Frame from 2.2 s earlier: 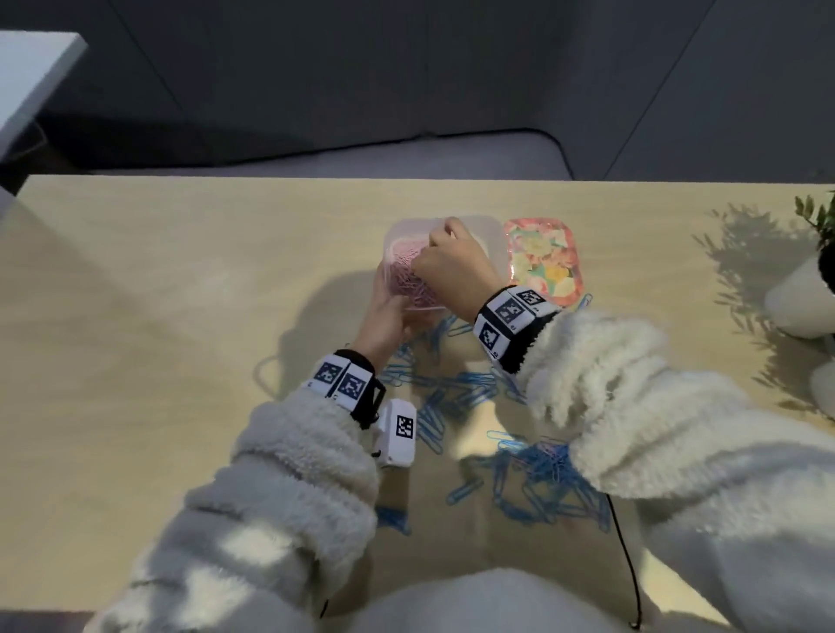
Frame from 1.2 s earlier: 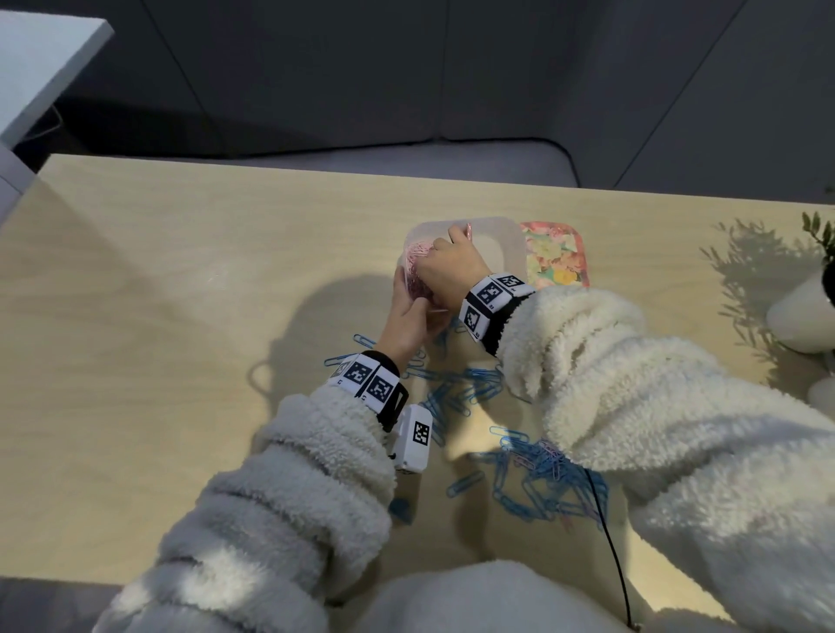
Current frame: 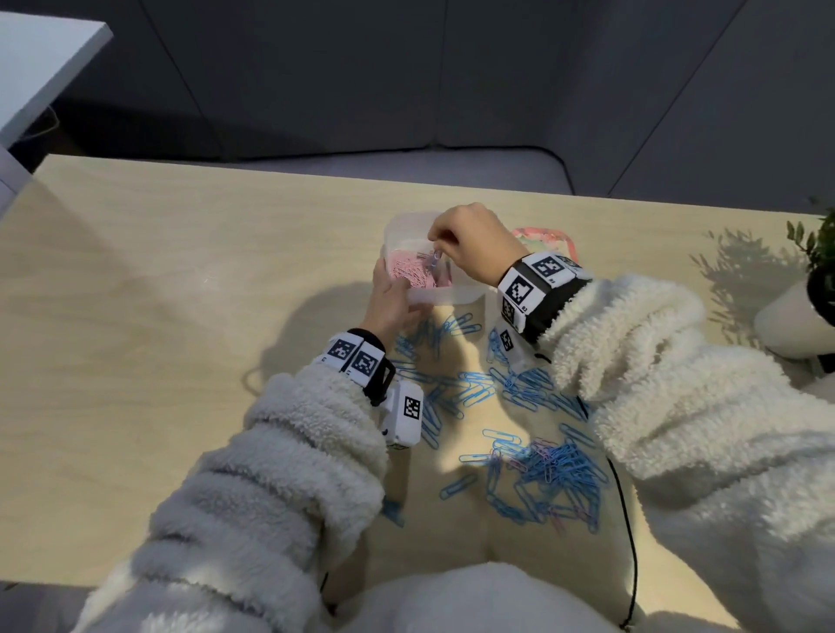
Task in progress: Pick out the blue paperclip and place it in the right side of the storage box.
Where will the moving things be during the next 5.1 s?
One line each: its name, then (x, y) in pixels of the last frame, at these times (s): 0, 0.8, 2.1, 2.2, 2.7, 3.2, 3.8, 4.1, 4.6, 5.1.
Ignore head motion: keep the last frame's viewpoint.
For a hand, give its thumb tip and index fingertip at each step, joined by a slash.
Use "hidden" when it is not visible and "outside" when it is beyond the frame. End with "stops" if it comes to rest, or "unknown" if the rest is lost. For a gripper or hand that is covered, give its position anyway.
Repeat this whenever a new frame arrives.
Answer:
blue paperclip: (434, 257) (427, 218) hidden hidden hidden hidden hidden hidden hidden hidden
left hand: (403, 285)/(401, 259) (431, 235)/(429, 235) (472, 453)/(466, 426) (470, 445)/(474, 429) (504, 465)/(489, 465) (520, 465)/(515, 450) (508, 432)/(501, 430) (510, 412)/(512, 421) (571, 518)/(562, 503) (555, 465)/(550, 468)
right hand: (442, 238)/(431, 237) (436, 230)/(436, 224) (553, 454)/(549, 451) (562, 449)/(560, 450) (558, 436)/(573, 449) (589, 429)/(590, 436) (583, 432)/(576, 426) (611, 416)/(601, 405) (581, 438)/(586, 439) (629, 446)/(636, 449)

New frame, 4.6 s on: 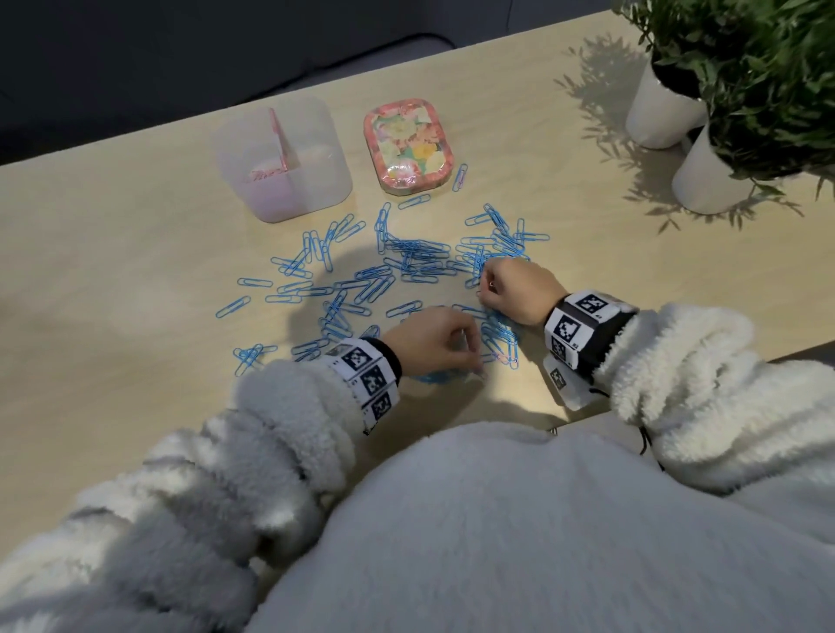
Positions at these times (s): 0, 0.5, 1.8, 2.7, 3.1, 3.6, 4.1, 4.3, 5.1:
bunch of blue paperclips: hidden hidden hidden (320, 243) (290, 267) (331, 280) (303, 118) (304, 156) (304, 156)
bunch of blue paperclips: hidden hidden hidden (282, 296) (272, 304) (287, 311) (293, 300) (286, 218) hidden
left hand: (482, 360)/(473, 351) (455, 320)/(452, 325) (177, 222)/(198, 215) (275, 341)/(251, 320) (280, 318)/(266, 296) (281, 318)/(277, 312) (288, 310)/(286, 301) (291, 229)/(285, 225) (244, 292)/(254, 275)
right hand: (483, 291)/(488, 291) (520, 280)/(520, 278) (254, 127)/(234, 126) (364, 247)/(358, 249) (283, 288)/(292, 256) (341, 263)/(327, 269) (306, 119)/(304, 112) (328, 109)/(317, 120) (323, 235)/(323, 237)

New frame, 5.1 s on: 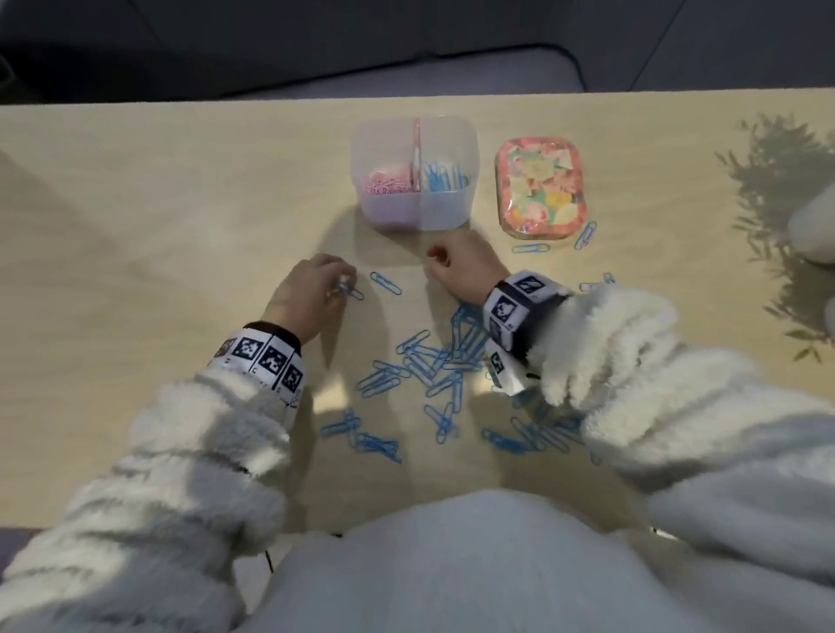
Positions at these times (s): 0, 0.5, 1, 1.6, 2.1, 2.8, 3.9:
bunch of blue paperclips: (404, 365) (380, 372) (395, 382) (441, 132) hidden hidden hidden
bunch of blue paperclips: (372, 442) (372, 442) (372, 398) (382, 392) (447, 168) hidden hidden
bunch of blue paperclips: hidden hidden hidden hidden hidden (470, 337) (449, 333)
left hand: (339, 296)/(350, 280) (352, 369)/(346, 365) (357, 398)/(356, 387) (379, 395)/(378, 384) (441, 178)/(430, 170) (357, 426)/(325, 406) (431, 335)/(432, 325)
right hand: (432, 261)/(429, 260) (376, 386)/(387, 348) (407, 375)/(393, 368) (452, 142)/(449, 136) (522, 213)/(512, 218) (527, 290)/(516, 266) (491, 312)/(485, 304)

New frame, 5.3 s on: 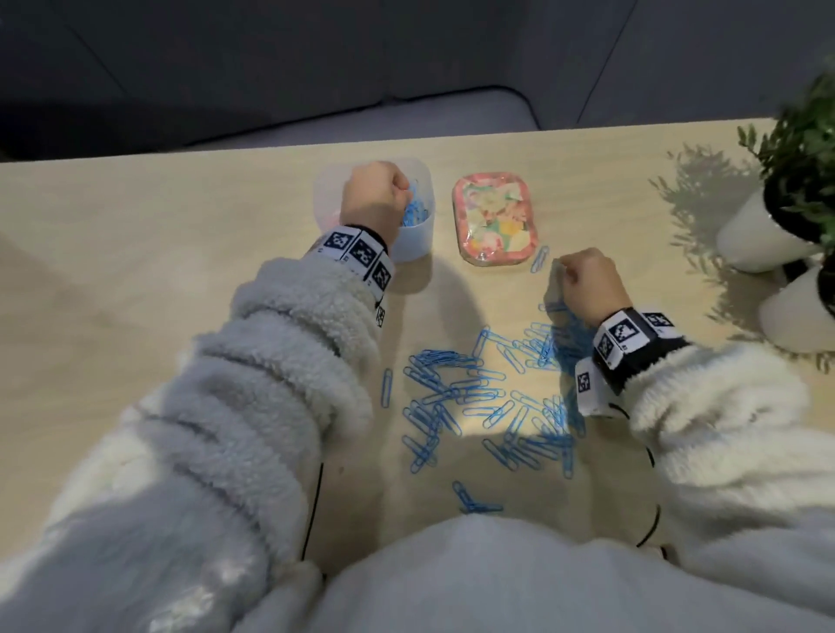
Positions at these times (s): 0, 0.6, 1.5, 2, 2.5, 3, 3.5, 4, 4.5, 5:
bunch of blue paperclips: hidden hidden (503, 338) (453, 370) (453, 336) (413, 193) hidden hidden hidden hidden
bunch of blue paperclips: hidden (427, 416) (431, 397) (435, 371) (426, 364) (414, 355) (405, 190) hidden hidden hidden
bunch of blue paperclips: hidden hidden hidden hidden hidden hidden hidden (565, 394) (565, 410) (509, 383)
left hand: (400, 193)/(405, 196) (391, 372)/(384, 352) (428, 423)/(426, 370) (422, 384)/(428, 361) (407, 367)/(413, 354) (408, 362)/(411, 350) (404, 201)/(404, 192) (417, 207)/(427, 210) (474, 516)/(479, 477) (440, 416)/(433, 335)
right hand: (566, 275)/(553, 284) (549, 318)/(544, 319) (501, 339)/(504, 331) (455, 376)/(447, 350) (478, 334)/(467, 331) (409, 193)/(414, 192) (514, 220)/(496, 220) (619, 353)/(618, 340) (542, 463)/(551, 370) (521, 385)/(539, 327)

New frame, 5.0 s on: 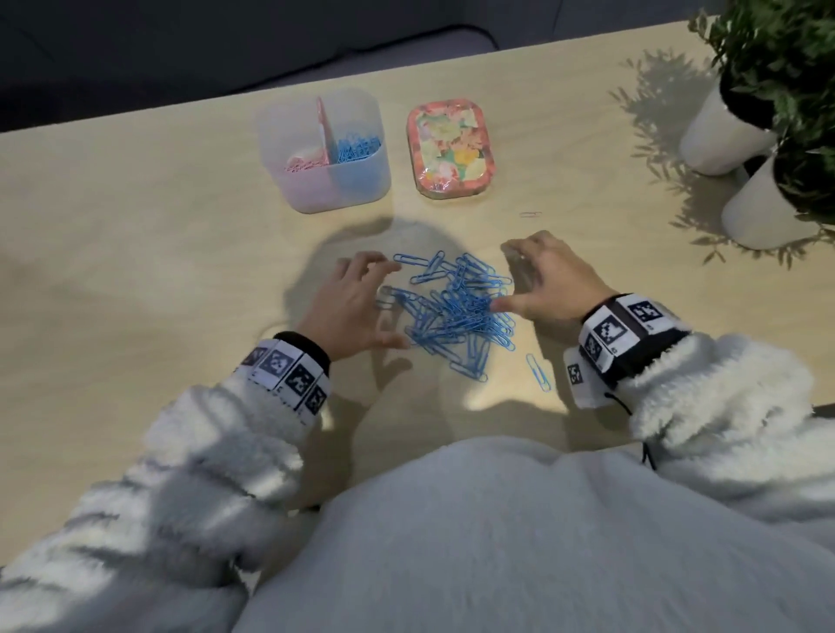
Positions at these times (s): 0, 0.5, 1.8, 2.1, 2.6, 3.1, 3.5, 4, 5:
bunch of blue paperclips: (431, 317) (419, 301) (401, 285) (377, 186) hidden hidden hidden hidden hidden
bunch of blue paperclips: (480, 311) (442, 300) hidden hidden hidden hidden hidden hidden hidden
bunch of blue paperclips: hidden hidden (485, 317) (485, 317) (488, 305) (456, 301) (432, 287) (415, 158) hidden
bunch of blue paperclips: hidden hidden hidden hidden hidden (423, 294) (409, 289) (375, 275) (366, 140)
left hand: (411, 346)/(397, 270) (409, 301)/(414, 286) (397, 291)/(399, 288) (372, 192)/(375, 183) (375, 184)/(372, 163) (432, 331)/(419, 250) (409, 297)/(408, 281) (375, 276)/(380, 272) (364, 123)/(364, 122)
right hand: (489, 308)/(504, 251) (449, 309)/(438, 284) (451, 154)/(444, 169) (516, 358)/(537, 335) (490, 324)/(488, 308) (443, 341)/(455, 277) (448, 289)/(437, 283) (412, 155)/(409, 158) (547, 240)/(538, 247)

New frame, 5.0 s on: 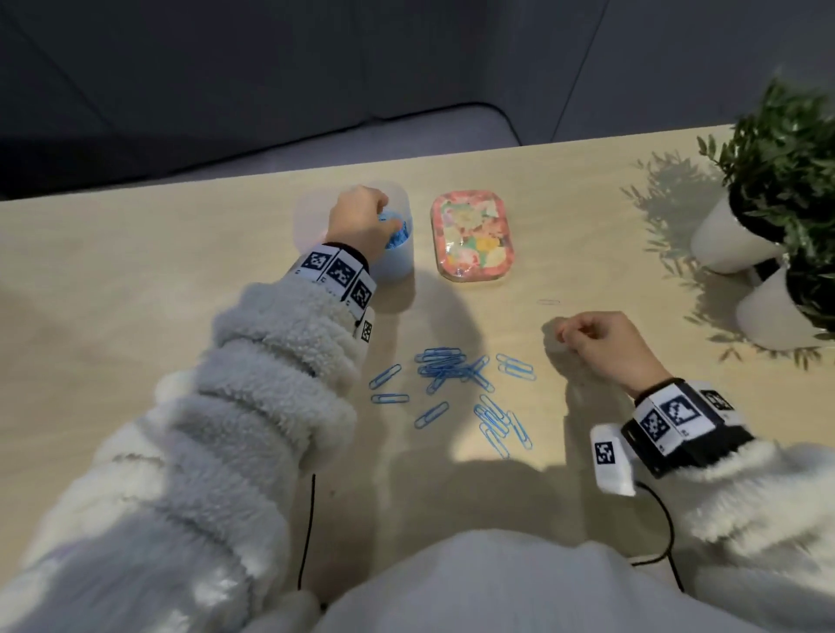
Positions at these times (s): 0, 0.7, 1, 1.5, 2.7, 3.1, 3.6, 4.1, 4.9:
bunch of blue paperclips: (497, 420) (489, 408) (478, 388) (465, 377) hidden hidden hidden hidden hidden
bunch of blue paperclips: (441, 363) (441, 363) (442, 370) (425, 359) (387, 227) hidden hidden hidden hidden
bunch of blue paperclips: hidden hidden hidden hidden (419, 363) (419, 363) (441, 373) (430, 379) (416, 355)
bunch of blue paperclips: hidden hidden hidden hidden (471, 385) (471, 385) (466, 380) (443, 379) (466, 357)
left hand: (395, 216)/(394, 214) (410, 404)/(399, 369) (436, 392)/(431, 360) (405, 368)/(405, 360) (379, 244)/(383, 245) (403, 397)/(397, 395) (442, 405)/(430, 356) (430, 379)/(426, 365) (414, 360)/(415, 360)
right hand: (566, 332)/(557, 340) (480, 442)/(483, 379) (477, 399)/(474, 381) (478, 371)/(479, 371) (526, 358)/(522, 362) (521, 435)/(527, 413) (453, 417)/(455, 342) (464, 401)/(452, 390) (474, 358)/(469, 360)

